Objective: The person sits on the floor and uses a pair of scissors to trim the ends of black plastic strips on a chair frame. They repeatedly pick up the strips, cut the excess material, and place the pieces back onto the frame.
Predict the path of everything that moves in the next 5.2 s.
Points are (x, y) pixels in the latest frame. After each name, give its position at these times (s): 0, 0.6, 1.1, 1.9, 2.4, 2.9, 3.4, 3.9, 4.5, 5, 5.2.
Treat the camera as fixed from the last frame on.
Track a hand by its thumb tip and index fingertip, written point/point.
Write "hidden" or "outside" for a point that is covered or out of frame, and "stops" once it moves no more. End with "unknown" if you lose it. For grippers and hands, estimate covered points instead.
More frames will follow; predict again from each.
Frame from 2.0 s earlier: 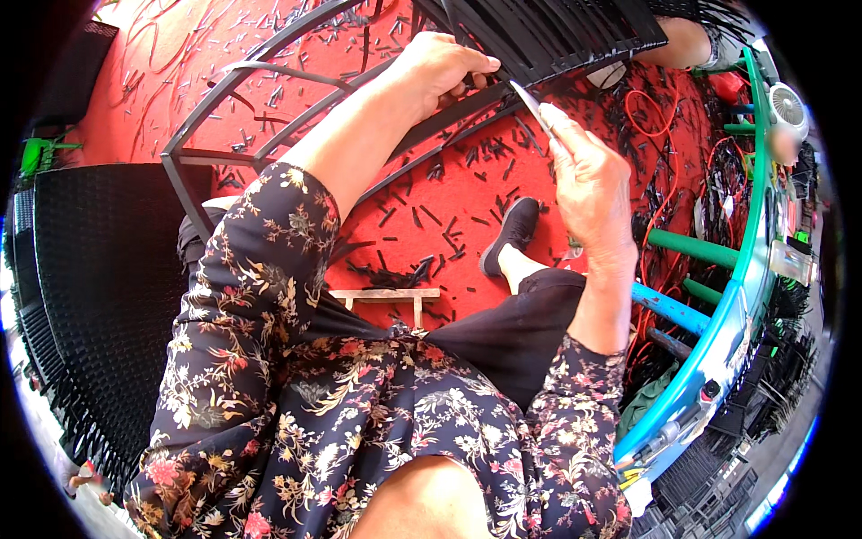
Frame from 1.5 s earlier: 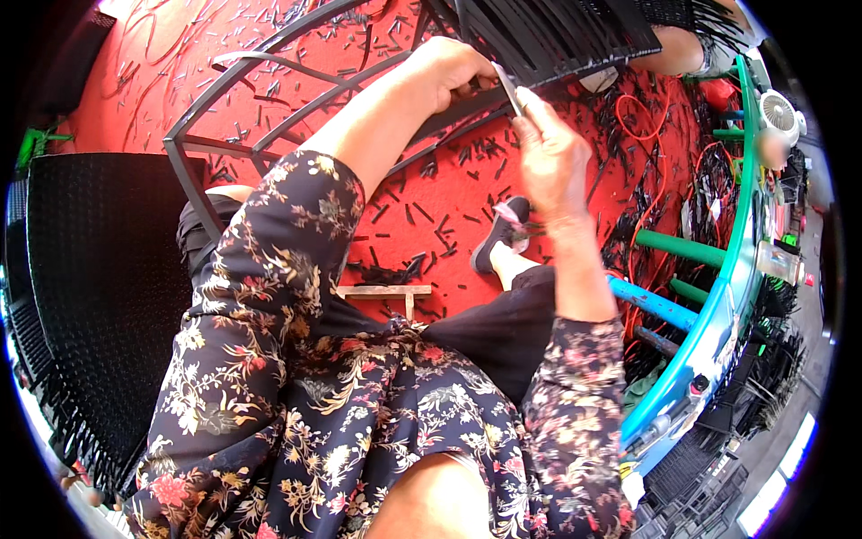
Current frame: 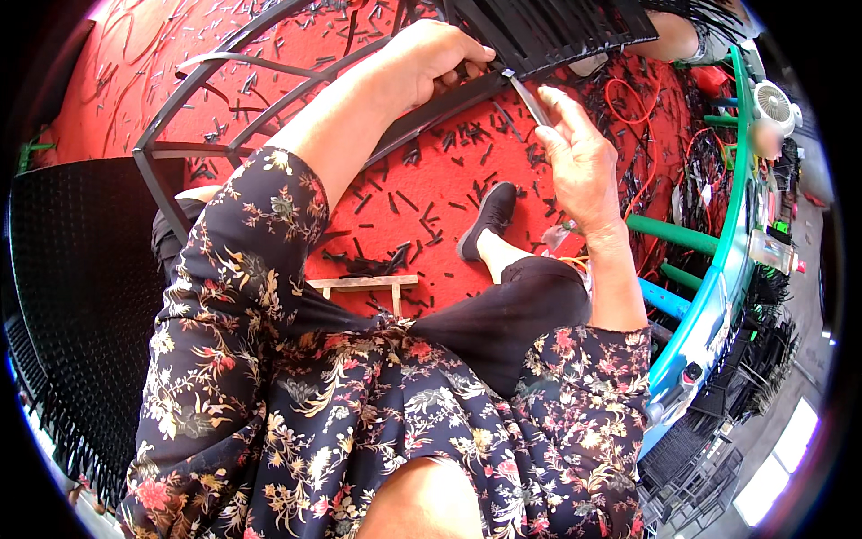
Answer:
metal prying blade with rag-tied handle: (543, 120) (529, 111) (536, 102) (522, 102) (521, 93) (523, 77) (526, 75) (518, 67) (519, 69) (534, 77) (529, 73)
long black plastic strip: (488, 59) (481, 54) (486, 52) (489, 48) (487, 39) (486, 30) (491, 33) (482, 23) (476, 31) outside outside
left hand: (496, 54)/(486, 63) (487, 48)/(479, 57) (482, 44)/(480, 57) (488, 42)/(482, 52) (481, 31)/(479, 44) (473, 22)/(469, 35) (479, 21)/(474, 34) (478, 17)/(471, 30) (478, 25)/(475, 38) (488, 29)/(480, 44) (486, 28)/(480, 42)
right hand: (541, 125)/(542, 102) (526, 118)/(533, 103) (532, 114)/(540, 91) (520, 107)/(526, 94) (516, 95)/(528, 85) (512, 77)/(528, 84) (515, 72)/(534, 75) (509, 70)/(526, 71) (520, 78)/(528, 70) (535, 86)/(538, 74) (527, 78)/(530, 70)

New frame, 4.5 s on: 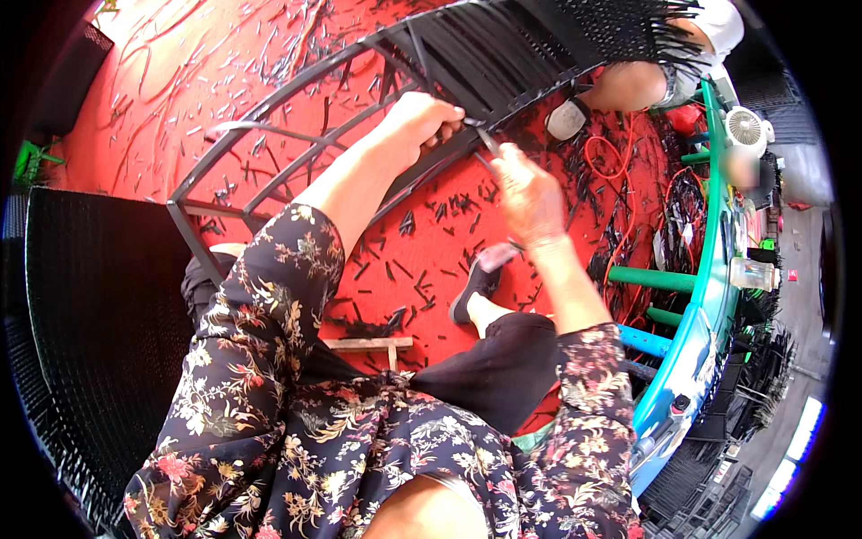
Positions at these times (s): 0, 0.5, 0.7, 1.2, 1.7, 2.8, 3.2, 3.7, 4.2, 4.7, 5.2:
metal prying blade with rag-tied handle: (497, 152) (510, 160) (506, 157) (485, 160) (485, 252) (458, 204) (459, 198) (467, 216) (472, 220) (478, 219) (528, 307)
long black plastic strip: (461, 119) (439, 91) (440, 88) (432, 89) (405, 67) (428, 86) (449, 94) (452, 101) (444, 100) (385, 57) (416, 167)
left hand: (463, 113)/(460, 126) (471, 117)/(464, 131) (470, 116)/(464, 130) (460, 111)/(457, 123) (436, 91)/(444, 98) (455, 107)/(453, 117) (472, 123)/(462, 133) (476, 132)/(466, 141) (470, 128)/(463, 139) (433, 90)/(433, 97) (484, 172)/(498, 196)
right hand: (497, 161)/(505, 152) (509, 168)/(513, 156) (503, 162)/(506, 152) (479, 152)/(468, 159) (493, 225)/(483, 222) (464, 174)/(455, 186) (468, 172)/(460, 185) (479, 182)/(463, 181) (483, 184)/(472, 182) (495, 194)/(483, 191) (523, 281)/(516, 271)

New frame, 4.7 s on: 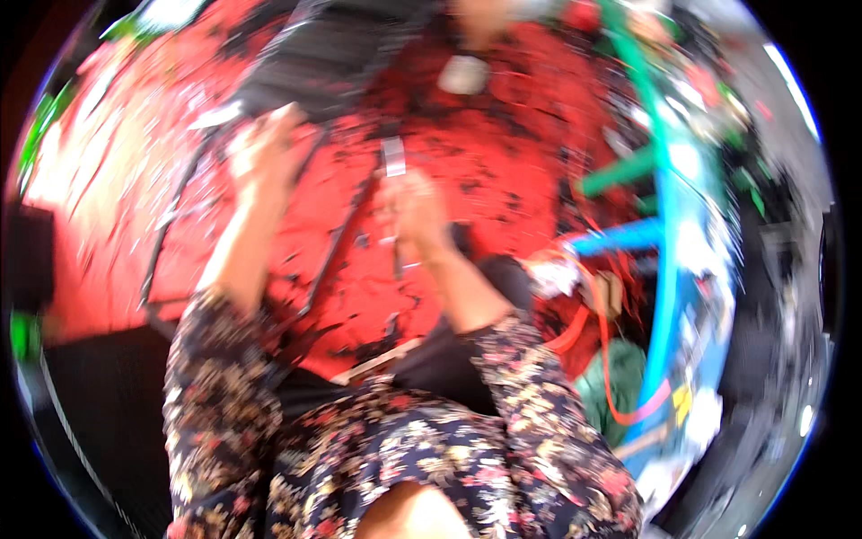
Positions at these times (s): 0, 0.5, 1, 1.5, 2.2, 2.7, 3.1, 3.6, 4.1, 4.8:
metal prying blade with rag-tied handle: (396, 202) (454, 262) (386, 240) (395, 237) (423, 194) (438, 227) (442, 241) (629, 308) (648, 355) hidden
yellow-handled pliers: (680, 404) (680, 404) (680, 404) (680, 404) (680, 404) (680, 404) (680, 404) (680, 404) (693, 351) (717, 320)
long black plastic strip: (236, 110) (263, 191) (263, 206) (277, 202) (275, 201) (256, 249) (252, 262) (322, 226) (296, 225) (217, 255)
left hand: (288, 113)/(293, 119) (314, 163)/(347, 175) (299, 197)/(340, 200) (348, 214)/(373, 207) (347, 248)/(345, 234) (371, 259)/(368, 247) (366, 255)/(364, 243) (323, 228)/(324, 234) (291, 226)/(290, 237) (289, 222)/(295, 225)
right hand: (393, 171)/(383, 175) (422, 239)/(412, 234) (325, 256)/(335, 220) (346, 238)/(347, 219) (387, 213)/(386, 201) (389, 250)/(389, 226) (382, 257)/(384, 242) (642, 279)/(652, 272) (679, 330)/(694, 332) (717, 319)/(724, 302)

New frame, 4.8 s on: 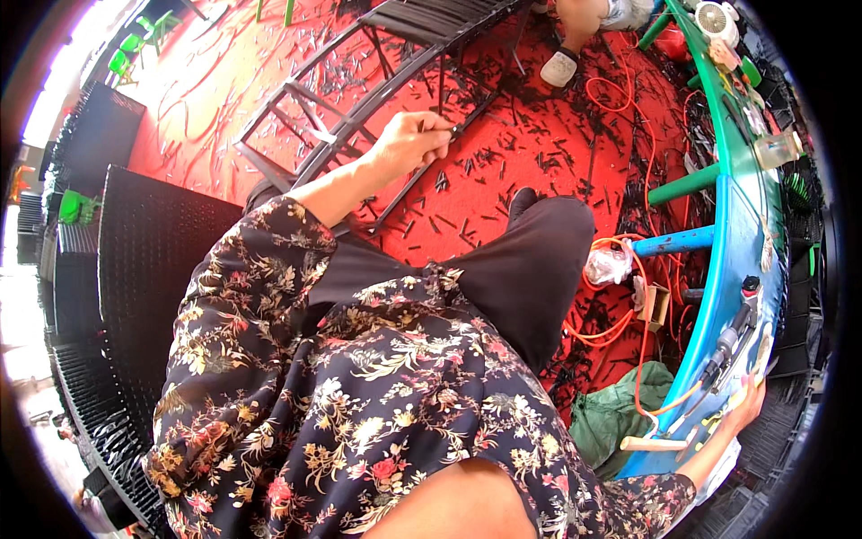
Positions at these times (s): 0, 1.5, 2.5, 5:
yellow-handled pliers: (754, 385) (512, 207) (505, 208) (545, 212)
long black plastic strip: (364, 132) (392, 172) (386, 170) (172, 150)
left hand: (451, 134)/(451, 141) (493, 175)/(497, 171) (484, 170)/(485, 166) (96, 116)/(89, 118)
right hand: (753, 388)/(760, 377) (508, 239)/(516, 179) (504, 243)/(510, 190) (559, 219)/(566, 174)

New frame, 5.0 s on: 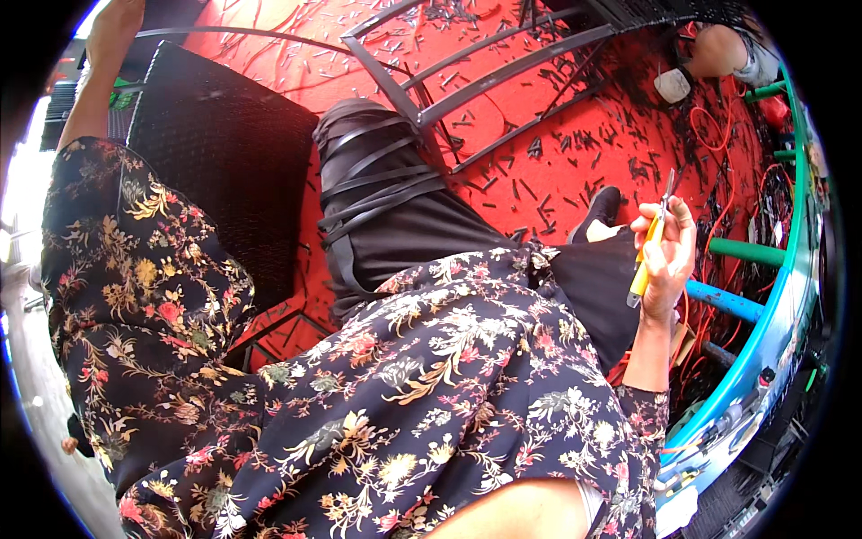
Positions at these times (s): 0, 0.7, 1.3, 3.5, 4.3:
yellow-handled pliers: (653, 240) (718, 324) hidden hidden hidden
long black plastic strip: (229, 31) (219, 61) outside (338, 94) (291, 93)
left hand: outside outside outside (272, 170)/(271, 178) (220, 168)/(225, 176)
right hand: (651, 244)/(672, 200) (722, 327)/(748, 330) (756, 358)/(770, 350) outside unknown

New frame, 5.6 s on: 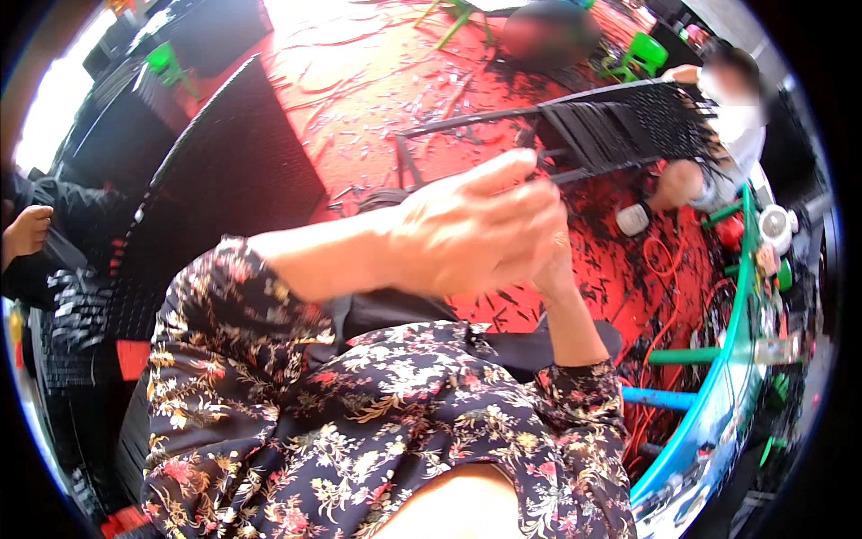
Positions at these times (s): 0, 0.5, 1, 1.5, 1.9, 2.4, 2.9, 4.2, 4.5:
yellow-handled pliers: hidden (650, 535) (650, 535) (650, 535) (654, 529) (677, 530) (624, 362) (632, 514) hidden
long black plastic strip: (532, 155) (563, 232) (607, 267) (597, 305) (585, 300) (591, 302) (589, 298) (509, 296) (507, 260)
left hand: (523, 261)/(542, 239) (579, 218)/(583, 223) (595, 280)/(593, 289) (588, 307)/(585, 317) (575, 300)/(573, 310) (580, 304)/(576, 314) (576, 306)/(582, 307) (626, 217)/(613, 246) (585, 82)/(591, 107)
right hand: (514, 204)/(499, 210) (537, 255)/(514, 250) (630, 277)/(623, 262) (657, 371)/(667, 363) (651, 522)/(653, 530) (675, 523)/(686, 525) (593, 369)/(615, 336) (648, 398)/(664, 359) (479, 286)/(483, 252)

